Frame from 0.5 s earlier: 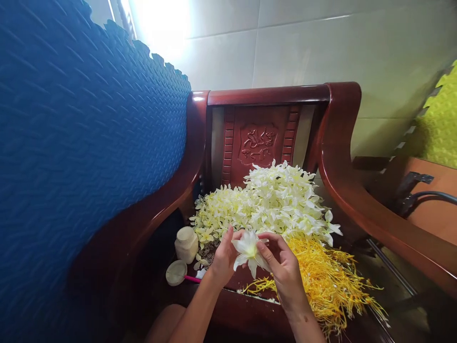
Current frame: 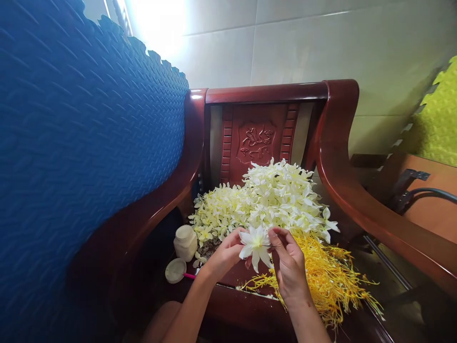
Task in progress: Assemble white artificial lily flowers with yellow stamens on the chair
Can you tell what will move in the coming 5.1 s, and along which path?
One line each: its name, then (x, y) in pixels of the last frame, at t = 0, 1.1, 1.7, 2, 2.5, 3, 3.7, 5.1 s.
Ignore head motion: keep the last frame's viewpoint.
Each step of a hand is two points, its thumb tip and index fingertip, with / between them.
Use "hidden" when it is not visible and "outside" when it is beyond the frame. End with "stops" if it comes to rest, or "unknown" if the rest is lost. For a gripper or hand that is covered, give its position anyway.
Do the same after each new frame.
white artificial lily flower: (256, 245) (201, 207) (197, 215) (197, 216) (175, 222) stops
left hand: (251, 249)/(251, 243) (204, 219)/(203, 220) (198, 226)/(195, 230) (200, 228)/(196, 229) (175, 235)/(170, 235) stops
right hand: (270, 233)/(273, 231) (206, 261)/(207, 255) (212, 258)/(211, 259) (213, 255)/(213, 259) (193, 272)/(192, 273) (193, 271)/(194, 276) (191, 273)/(190, 278) (194, 267)/(194, 270)

